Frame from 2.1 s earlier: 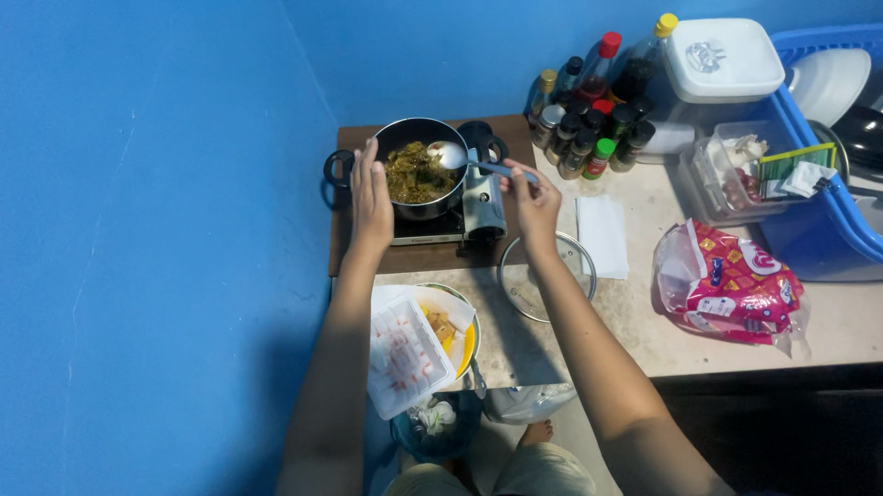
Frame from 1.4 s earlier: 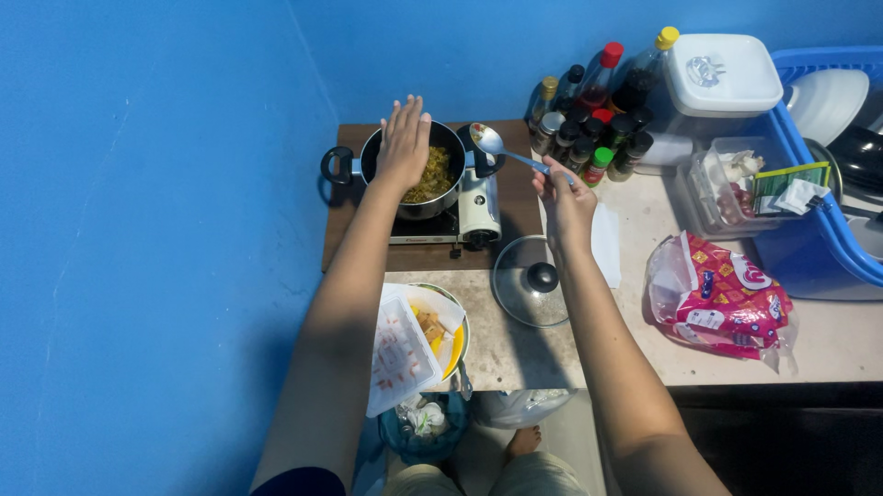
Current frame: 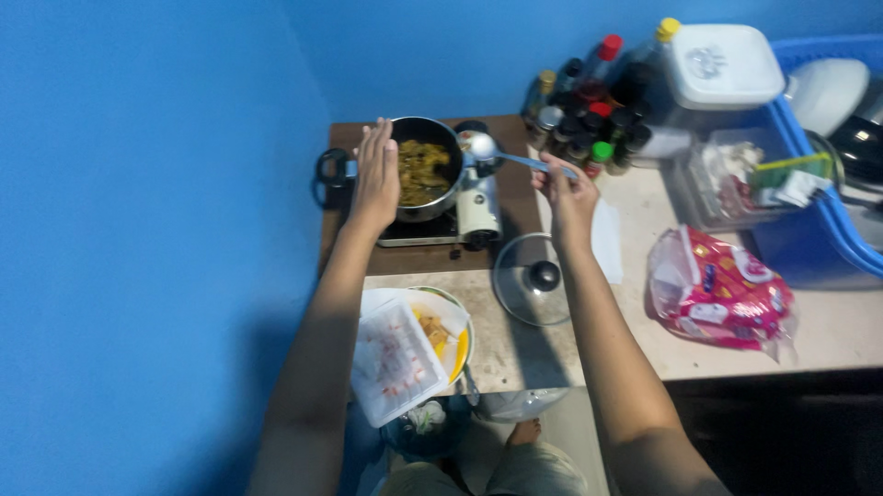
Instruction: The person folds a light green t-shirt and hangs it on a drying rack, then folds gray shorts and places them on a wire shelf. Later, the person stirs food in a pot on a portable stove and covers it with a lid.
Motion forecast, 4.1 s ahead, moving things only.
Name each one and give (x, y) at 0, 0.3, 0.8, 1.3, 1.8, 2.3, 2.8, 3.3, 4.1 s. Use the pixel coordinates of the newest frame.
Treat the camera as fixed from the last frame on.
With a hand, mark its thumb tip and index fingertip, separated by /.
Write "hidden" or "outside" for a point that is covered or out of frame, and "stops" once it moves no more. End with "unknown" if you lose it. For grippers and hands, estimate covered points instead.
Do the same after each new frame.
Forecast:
metal spoon with blue handle: (508, 156) (607, 214) (598, 243) stops
black stove control knob: (479, 240) (479, 240) (479, 240) (484, 240) (476, 237) (473, 227) (473, 221) (475, 235) (475, 235)
left hand: (388, 142)/(386, 118) (464, 152)/(463, 123) (524, 230)/(524, 234) (492, 242)/(468, 250) (484, 236)/(457, 241) (481, 231)/(459, 235) (479, 224)/(453, 228) (525, 288)/(521, 285) (341, 284)/(346, 254)
right hand: (556, 161)/(546, 156) (641, 233)/(636, 227) (622, 265)/(619, 260) (582, 238)/(579, 221) (553, 229)/(542, 217) (558, 230)/(540, 221) (557, 227)/(542, 231) (575, 261)/(561, 247) (516, 278)/(503, 253)

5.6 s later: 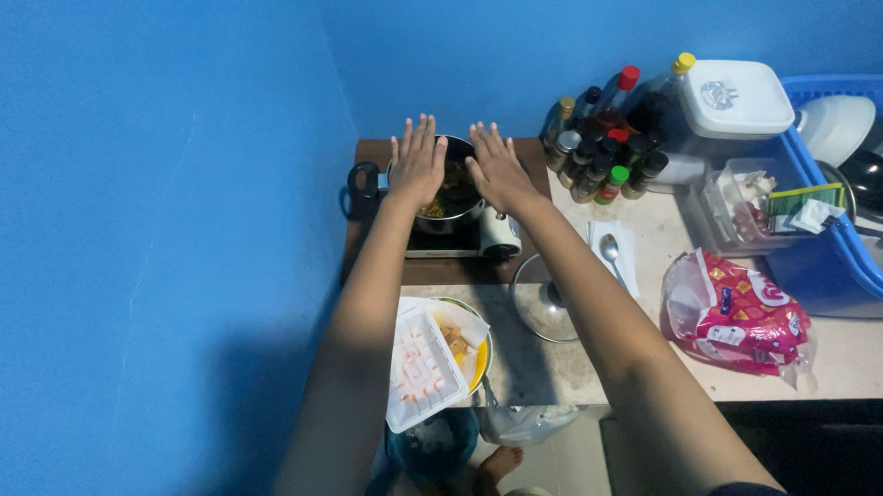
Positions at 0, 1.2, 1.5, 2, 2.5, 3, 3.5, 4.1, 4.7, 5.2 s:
left hand: (442, 141)/(428, 117) (407, 230)/(410, 212) (402, 233)/(404, 217) (405, 237)/(406, 221) (400, 231)/(402, 211) (422, 135)/(410, 113) (417, 150)/(407, 127) (426, 238)/(434, 225) (440, 275)/(446, 261) (601, 379)/(599, 371)
right hand: (469, 158)/(474, 127) (494, 264)/(511, 270) (493, 263)/(509, 267) (491, 261)/(511, 270) (509, 249)/(527, 261) (438, 155)/(443, 122) (475, 176)/(478, 148) (492, 266)/(516, 260) (528, 270)/(533, 264) (695, 407)/(682, 407)

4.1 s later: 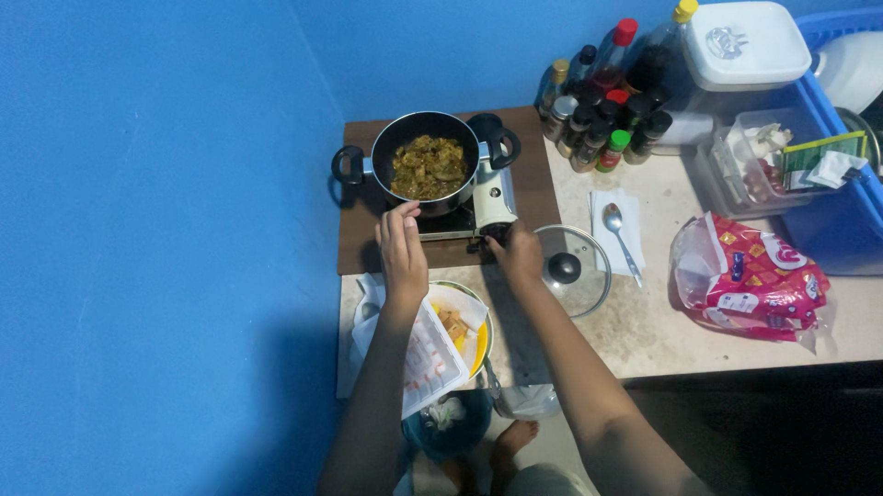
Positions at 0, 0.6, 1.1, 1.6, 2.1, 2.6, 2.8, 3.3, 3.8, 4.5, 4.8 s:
left hand: (407, 220)/(416, 205) (423, 258)/(430, 242) (598, 354)/(596, 346) outside outside outside outside outside outside (581, 287)/(573, 269) (587, 282)/(577, 260)
right hand: (488, 243)/(512, 235) (524, 244)/(529, 238) (701, 378)/(688, 378) outside outside outside outside outside outside (694, 384)/(675, 364) (713, 382)/(700, 365)

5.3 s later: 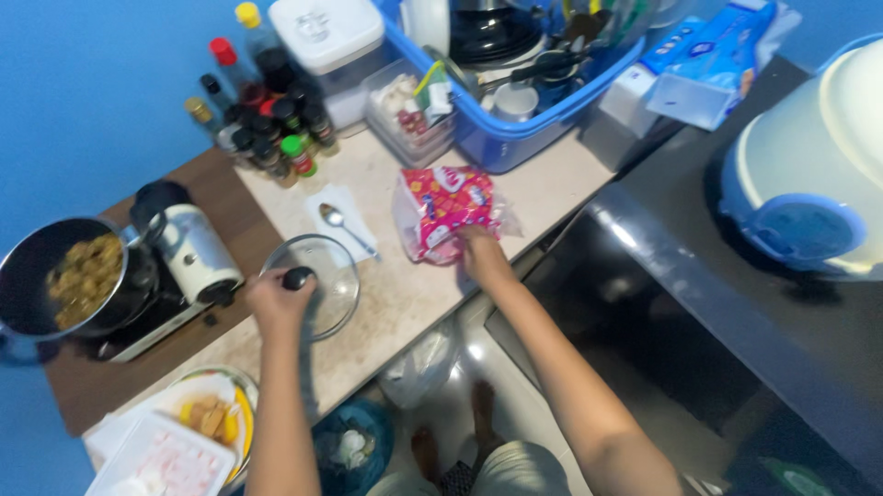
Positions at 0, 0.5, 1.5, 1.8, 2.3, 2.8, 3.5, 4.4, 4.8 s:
glass pot lid with black knob: (308, 287) (354, 249) (358, 260) (358, 265) (337, 244) (333, 242) (252, 277) (223, 308) (224, 327)
white paper tissue: hidden hidden (334, 200) (316, 205) (388, 248) (357, 230) (293, 289) (156, 337) (136, 335)
left hand: (311, 280)/(290, 275) (332, 250)/(322, 253) (321, 254)/(336, 248) (326, 254)/(342, 245) (312, 253)/(323, 253) (300, 267)/(324, 260) (218, 309)/(241, 294) (170, 342)/(200, 325) (166, 352)/(194, 342)
right hand: (465, 246)/(458, 233) (455, 215)/(453, 202) (384, 178)/(371, 155) (333, 217)/(327, 191) (396, 248)/(390, 240) (369, 226)/(367, 226) (301, 282)/(297, 285) (149, 336)/(136, 331) (130, 332)/(123, 326)

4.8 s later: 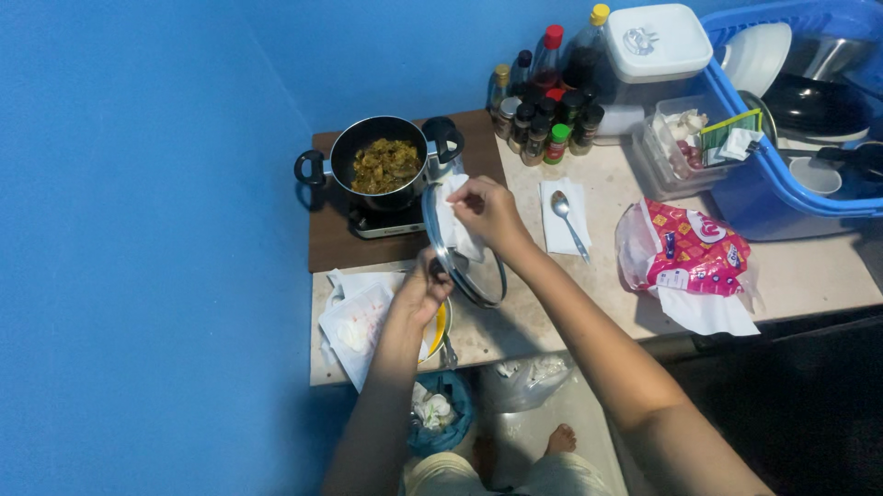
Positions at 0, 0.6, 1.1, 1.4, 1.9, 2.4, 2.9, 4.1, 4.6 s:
glass pot lid with black knob: (464, 248) (392, 143) (393, 161) (394, 155) (505, 206) (531, 210) (530, 216) (389, 159) (387, 156)
white paper tissue: (455, 218) (547, 271) (590, 304) (588, 302) (557, 225) (570, 225) (560, 269) (601, 293) (604, 295)
left hand: (425, 244)/(440, 247) (384, 141)/(366, 139) (394, 147)/(371, 145) (394, 146)/(372, 144) (502, 196)/(486, 188) (533, 203)/(514, 189) (533, 207)/(515, 196) (389, 148)/(363, 139) (389, 144)/(364, 134)
right hand: (453, 213)/(451, 206) (557, 255)/(561, 253) (602, 294)/(600, 295) (600, 294)/(598, 292) (558, 224)/(551, 211) (590, 223)/(572, 211) (573, 251)/(556, 248) (611, 286)/(600, 280) (615, 287)/(604, 282)

